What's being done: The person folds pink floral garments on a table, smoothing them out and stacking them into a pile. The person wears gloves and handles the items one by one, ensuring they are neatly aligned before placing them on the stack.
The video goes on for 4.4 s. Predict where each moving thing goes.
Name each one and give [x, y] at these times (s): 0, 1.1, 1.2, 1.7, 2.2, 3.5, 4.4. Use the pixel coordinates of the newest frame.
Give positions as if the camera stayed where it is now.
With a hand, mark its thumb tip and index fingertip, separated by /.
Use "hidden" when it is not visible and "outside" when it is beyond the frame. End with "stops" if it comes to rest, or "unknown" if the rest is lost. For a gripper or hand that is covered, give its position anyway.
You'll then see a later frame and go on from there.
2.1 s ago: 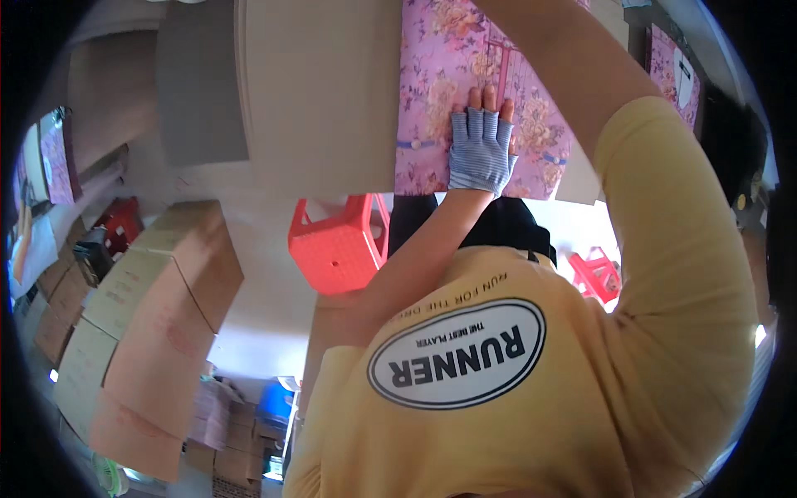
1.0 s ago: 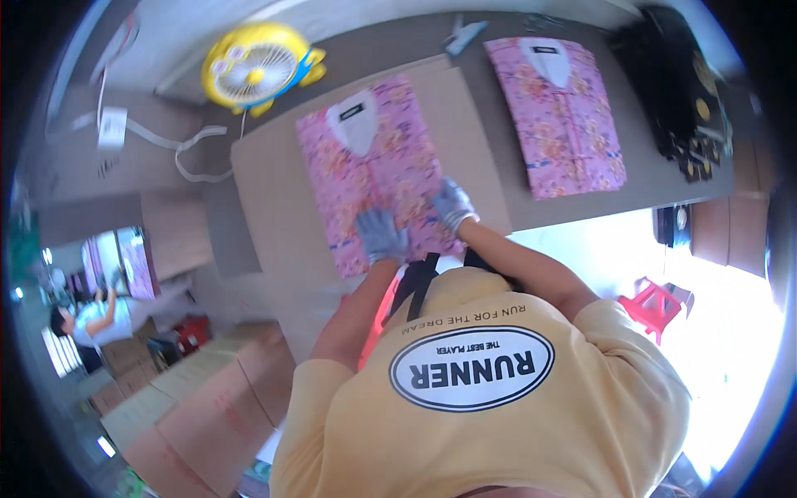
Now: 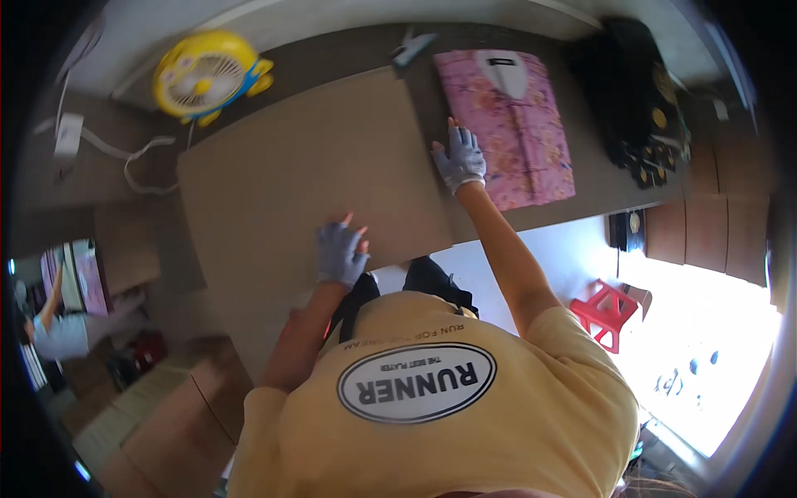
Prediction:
pink floral paper garment: [318, 187] [321, 199] [322, 202] [320, 200] [314, 194] [320, 213] [313, 210]
left hand: [364, 244]/[361, 229] [296, 201]/[272, 174] [321, 196]/[302, 171] [306, 189]/[296, 173] [304, 192]/[296, 174] [315, 195]/[302, 174] [368, 237]/[349, 211]
right hand: [439, 147]/[455, 127] [355, 136]/[356, 109] [333, 148]/[337, 123] [322, 172]/[330, 145] [319, 173]/[328, 146] [318, 167]/[324, 137] [231, 184]/[217, 166]

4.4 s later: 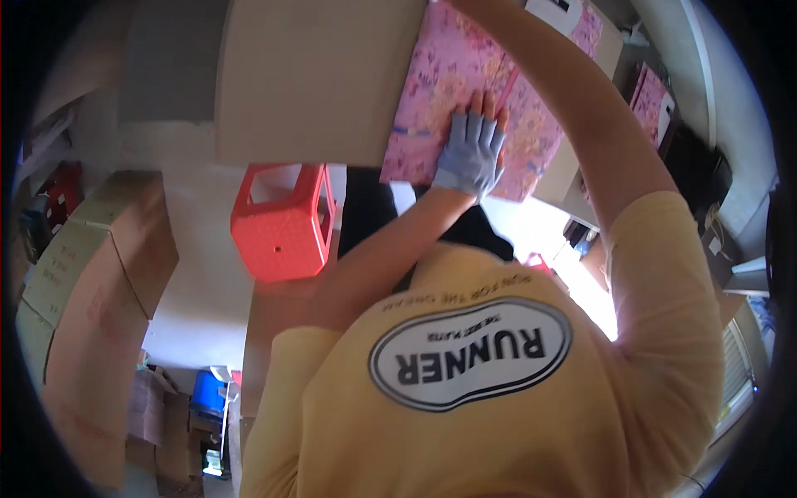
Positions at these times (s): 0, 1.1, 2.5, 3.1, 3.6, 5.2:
pink floral paper garment: [492, 87] [489, 78] [492, 75] [495, 55] [654, 137] [637, 143]
pink floral paper garment: [318, 81] [318, 81] [318, 81] [318, 81] [318, 81] [484, 46]
left hand: [500, 150]/[501, 109] [470, 119]/[491, 92] [472, 129]/[497, 97] [460, 112]/[476, 76] [611, 176]/[631, 165] [315, 28]/[283, 3]
right hand: outside [504, 136]/[526, 108] [552, 168]/[544, 154] [522, 163]/[524, 153] [628, 208]/[628, 196] [607, 107]/[608, 105]

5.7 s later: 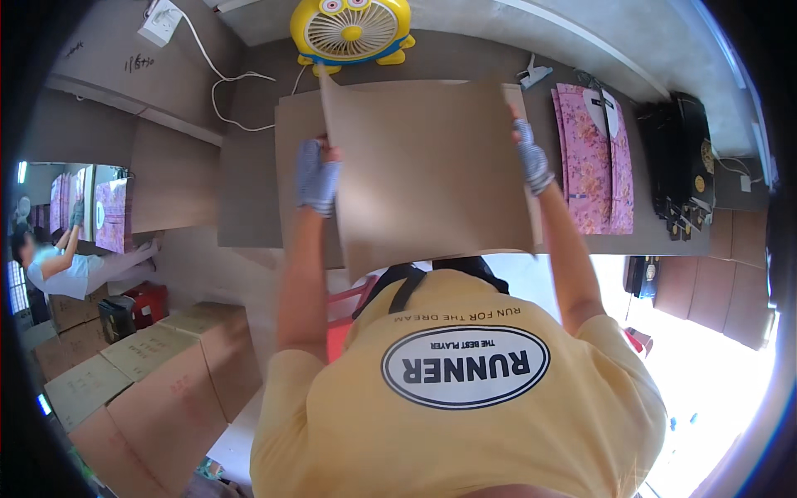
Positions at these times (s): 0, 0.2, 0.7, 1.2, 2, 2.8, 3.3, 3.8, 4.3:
pink floral paper garment: [430, 174] [435, 173] [420, 186] [415, 188] [418, 178] [437, 182] [424, 171] [396, 163] [590, 163]
left hand: [339, 149]/[330, 141] [422, 163]/[409, 139] [399, 148]/[392, 129] [404, 150]/[395, 131] [428, 186]/[422, 159] [466, 226]/[455, 199] [459, 225]/[447, 201] [451, 216]/[443, 192] [535, 228]/[544, 202]
right hand: [502, 138]/[506, 113] [450, 145]/[451, 118] [432, 152]/[438, 129] [426, 155]/[433, 131] [479, 292]/[477, 260] [324, 135]/[316, 122] [386, 234]/[385, 214] [462, 200]/[459, 191] [624, 194]/[628, 183]

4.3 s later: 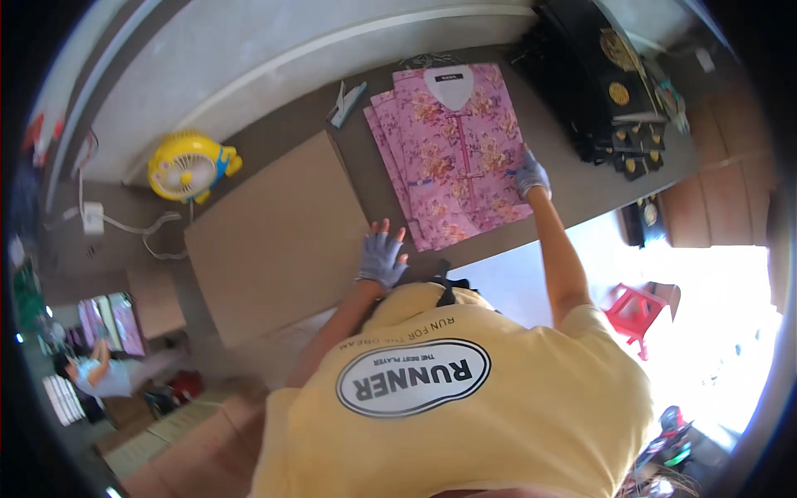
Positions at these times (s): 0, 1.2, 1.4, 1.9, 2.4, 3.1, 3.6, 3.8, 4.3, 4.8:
pink floral paper garment: [280, 237] [197, 301] [182, 310] [167, 294] [176, 271] [220, 260] [177, 280] [151, 290] [166, 307] [166, 310]
left hand: [404, 257]/[401, 228] [236, 282]/[230, 284] [218, 272]/[220, 275] [280, 236]/[271, 221] [278, 239]/[268, 225] [309, 275]/[292, 256] [311, 271]/[294, 253] [312, 273]/[295, 255] [336, 289]/[318, 269] [328, 285]/[311, 268]
right hand: [521, 165]/[525, 149] [405, 158]/[411, 156] [374, 157]/[374, 140] [276, 227]/[275, 201] [288, 242]/[287, 216] [283, 163]/[283, 152] [367, 324]/[358, 308] [264, 258]/[260, 252] [236, 253]/[236, 243] [265, 303]/[260, 293]

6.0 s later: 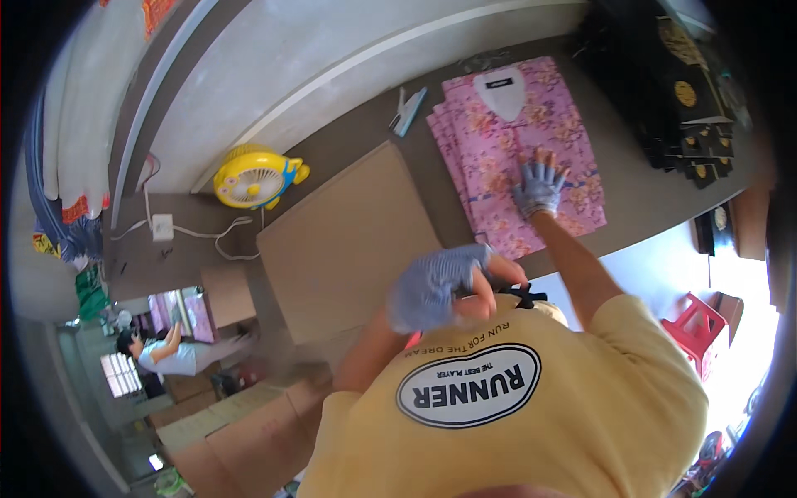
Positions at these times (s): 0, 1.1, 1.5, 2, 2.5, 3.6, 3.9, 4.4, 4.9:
pink floral paper garment: [523, 152] [521, 154] [519, 150] [520, 150] [523, 151] [516, 159] [528, 145] [521, 152] [546, 161]
left hand: [487, 307]/[487, 304] [499, 470]/[529, 475] [496, 479]/[528, 488] [514, 479]/[528, 493] [477, 494]/[481, 485] [291, 480]/[307, 475] outside outside [500, 228]/[480, 176]
right hand: [515, 183]/[524, 155] [514, 184]/[522, 157] [514, 183]/[522, 157] [512, 182]/[520, 155] [514, 179]/[521, 154] [510, 239]/[530, 213] [542, 221]/[563, 190] [556, 216]/[570, 184] [610, 194]/[607, 189]

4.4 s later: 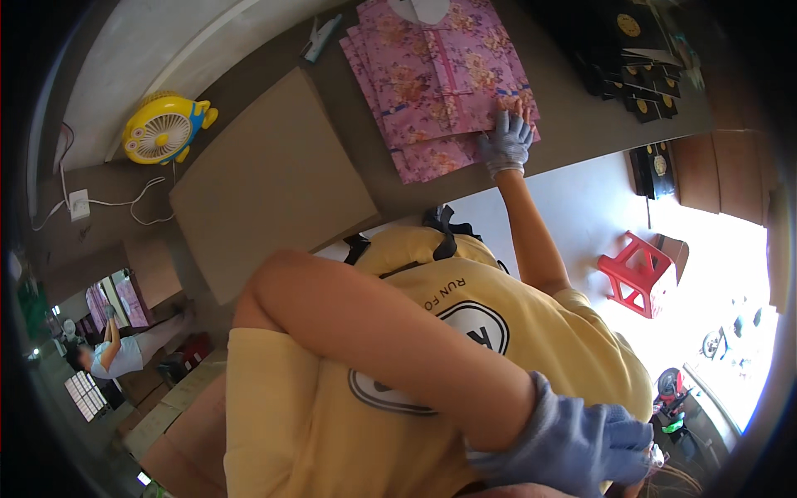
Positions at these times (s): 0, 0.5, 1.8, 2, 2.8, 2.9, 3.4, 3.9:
pink floral paper garment: [446, 68] [474, 75] [453, 71] [446, 63] [404, 69] stops
pink floral paper garment: [271, 177] [271, 177] [271, 177] [271, 177] [263, 196] stops
left hand: outside [422, 141]/[398, 85] [427, 160]/[427, 137] [414, 166]/[416, 142] [276, 263]/[269, 257] [250, 254]/[242, 249] [209, 235]/[213, 238] [261, 189]/[248, 175]
right hand: [485, 133]/[500, 100] [545, 115]/[542, 111] [489, 152]/[481, 130] [487, 145]/[484, 120] [362, 121]/[377, 112] [374, 102]/[391, 96] [349, 78]/[349, 76] [251, 175]/[245, 154]

